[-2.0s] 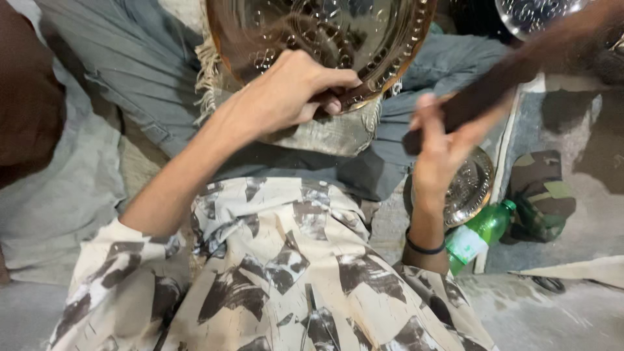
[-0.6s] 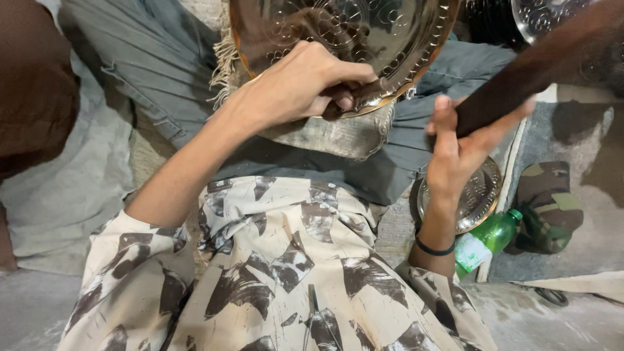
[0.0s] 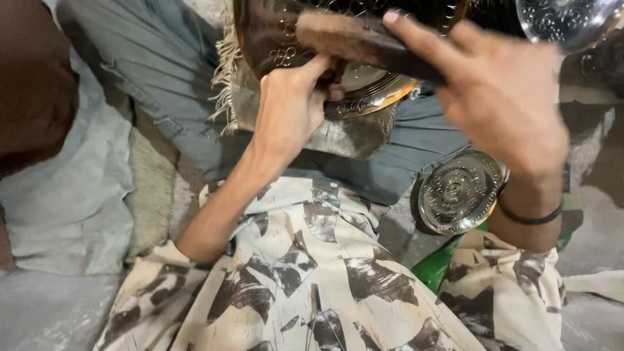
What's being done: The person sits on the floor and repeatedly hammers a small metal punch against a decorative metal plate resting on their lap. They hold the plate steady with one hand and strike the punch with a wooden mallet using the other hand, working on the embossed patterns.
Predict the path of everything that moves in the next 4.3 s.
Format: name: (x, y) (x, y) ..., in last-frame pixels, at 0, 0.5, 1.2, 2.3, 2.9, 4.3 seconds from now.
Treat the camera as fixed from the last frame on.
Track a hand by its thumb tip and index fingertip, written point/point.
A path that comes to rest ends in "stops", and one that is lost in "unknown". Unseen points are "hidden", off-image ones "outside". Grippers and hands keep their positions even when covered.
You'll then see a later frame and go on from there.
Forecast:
dark wooden mallet: (369, 47) (382, 36) (414, 77) (424, 64) (370, 36) (399, 91)
small metal punch: (333, 70) (336, 63) (364, 75) (364, 81) (344, 61) (360, 83)
large embossed metal plate: (347, 21) (348, 13) (347, 6) (349, 8) stops
left hand: (314, 86)/(336, 59) (318, 85)/(336, 56) (347, 96)/(365, 77) (332, 94)/(375, 73) (316, 80)/(342, 65) (328, 97)/(368, 84)
right hand: (451, 83)/(416, 33) (454, 76)/(418, 12) (415, 117)/(454, 72) (409, 101)/(442, 70) (421, 82)/(401, 26) (393, 126)/(421, 78)

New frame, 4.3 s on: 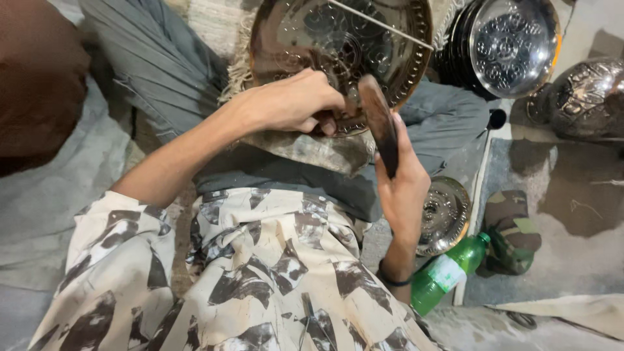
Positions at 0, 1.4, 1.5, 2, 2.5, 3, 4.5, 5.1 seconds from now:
dark wooden mallet: (379, 122) (387, 69) (431, 60) (377, 40) (410, 56) (395, 111) (377, 120) (346, 82)
small metal punch: (345, 113) (330, 95) (324, 91) (308, 87) (315, 91) (334, 104) (335, 103) (308, 93)
left hand: (317, 124)/(353, 115) (299, 111)/(331, 83) (301, 107)/(326, 84) (292, 107)/(303, 86) (300, 108)/(315, 89) (311, 114)/(339, 100) (306, 113)/(333, 100) (301, 103)/(307, 93)
right hand: (375, 152)/(398, 111) (396, 104)/(423, 65) (393, 99)/(400, 72) (407, 69)/(368, 24) (400, 80)/(396, 39) (389, 145)/(401, 111) (387, 154)/(398, 110) (384, 124)/(368, 73)

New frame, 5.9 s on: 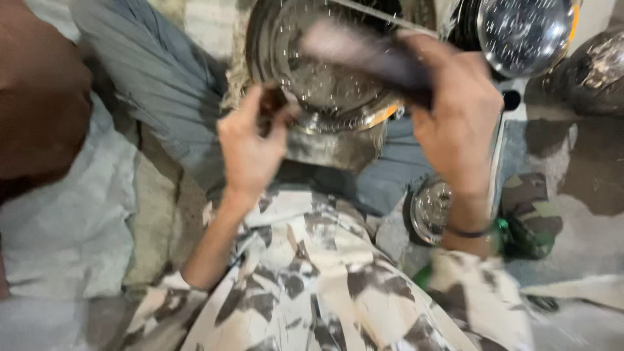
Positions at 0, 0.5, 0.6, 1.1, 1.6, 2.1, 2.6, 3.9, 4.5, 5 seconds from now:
dark wooden mallet: (369, 59) (504, 57) (499, 69) (519, 69) (427, 93) (389, 111) (506, 97) (345, 60) (427, 84) (384, 111)
small metal punch: (270, 103) (334, 91) (341, 95) (349, 91) (363, 107) (360, 106) (364, 103) (322, 89) (352, 101) (358, 113)
left hand: (287, 104)/(283, 83) (340, 109)/(349, 80) (345, 112)/(354, 85) (339, 105)/(355, 87) (327, 115)/(367, 93) (327, 115)/(367, 98) (326, 114)/(363, 95) (311, 110)/(324, 82) (336, 115)/(352, 99) (324, 123)/(349, 112)
right hand: (408, 90)/(411, 42) (434, 68)/(475, 50) (440, 82)/(481, 62) (468, 86)/(535, 69) (406, 113)/(426, 81) (393, 136)/(411, 104) (433, 105)/(508, 86) (413, 80)/(368, 33) (404, 103)/(416, 80) (382, 137)/(406, 100)

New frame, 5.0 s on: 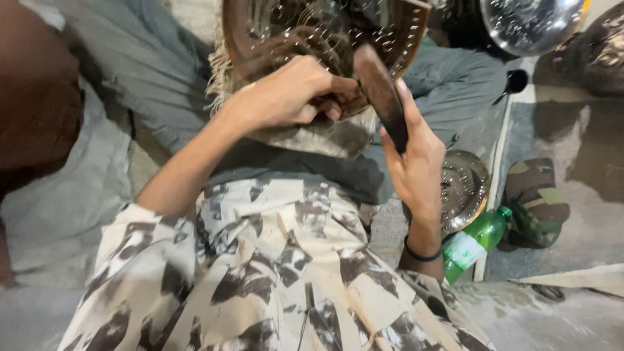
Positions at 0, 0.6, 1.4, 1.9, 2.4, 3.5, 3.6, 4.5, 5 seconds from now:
dark wooden mallet: (382, 96) (518, 96) (434, 56) (404, 21) (385, 22) (382, 77) (431, 71) (514, 94) (457, 41)
small metal punch: (355, 98) (359, 104) (346, 82) (316, 74) (278, 79) (346, 81) (348, 86) (352, 91) (336, 78)
left hand: (321, 110)/(346, 97) (320, 115)/(365, 95) (319, 98)/(346, 70) (300, 98)/(314, 61) (301, 84)/(293, 65) (324, 98)/(349, 74) (329, 101)/(355, 74) (327, 104)/(355, 81) (318, 89)/(341, 69)
right hand: (380, 124)/(404, 84) (444, 109)/(524, 106) (404, 89)/(432, 39) (408, 58)/(388, 10) (412, 58)/(417, 6) (404, 110)/(427, 66) (409, 109)/(463, 62) (434, 114)/(511, 104) (406, 86)/(421, 62)

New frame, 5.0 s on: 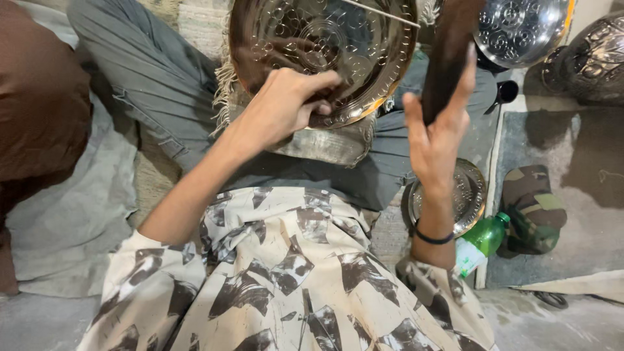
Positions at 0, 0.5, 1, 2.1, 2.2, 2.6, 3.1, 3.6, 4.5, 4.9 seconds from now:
dark wooden mallet: (449, 54) (375, 32) (351, 48) (399, 106) (446, 91) (394, 108) (375, 66) (321, 58) (437, 79) (410, 102)
small metal punch: (334, 90) (307, 79) (319, 82) (341, 98) (342, 99) (344, 102) (328, 84) (301, 83) (331, 98) (333, 96)
left hand: (317, 100)/(339, 82) (297, 99)/(304, 81) (298, 101)/(316, 82) (321, 111)/(354, 88) (319, 113)/(353, 90) (309, 113)/(349, 93) (311, 98)/(330, 81) (289, 104)/(300, 79) (315, 109)/(344, 87) (331, 112)/(347, 88)
right hand: (402, 97)/(415, 74) (393, 80)/(359, 34) (400, 106)/(373, 50) (388, 145)/(421, 107) (406, 134)/(455, 103) (385, 132)/(443, 106) (385, 102)/(407, 42) (389, 74)/(343, 33) (382, 128)/(419, 84) (388, 141)/(426, 101)

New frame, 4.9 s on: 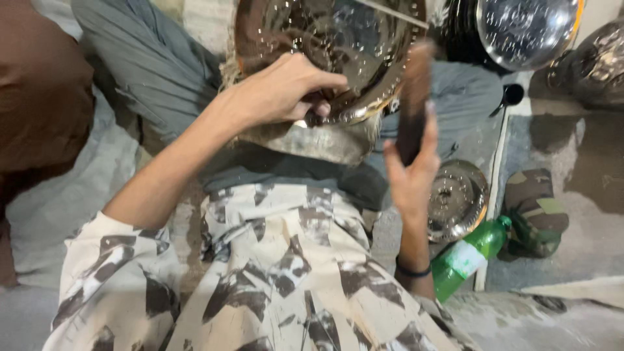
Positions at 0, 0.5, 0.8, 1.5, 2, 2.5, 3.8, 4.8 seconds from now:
dark wooden mallet: (414, 102) (408, 95) (440, 76) (316, 63) (323, 81) (472, 53) (400, 88) (399, 79)
small metal punch: (337, 95) (340, 100) (331, 94) (290, 87) (279, 109) (308, 75) (357, 98) (353, 95)
left hand: (334, 110)/(351, 87) (316, 111)/(342, 93) (307, 104)/(339, 84) (285, 103)/(289, 65) (298, 99)/(288, 87) (323, 94)/(325, 60) (320, 110)/(360, 90) (332, 110)/(357, 88)
right hand: (391, 141)/(430, 101) (392, 128)/(428, 99) (406, 112)/(461, 74) (385, 71)/(351, 35) (394, 93)/(348, 46) (409, 74)/(433, 71) (402, 110)/(446, 71) (413, 107)/(459, 77)

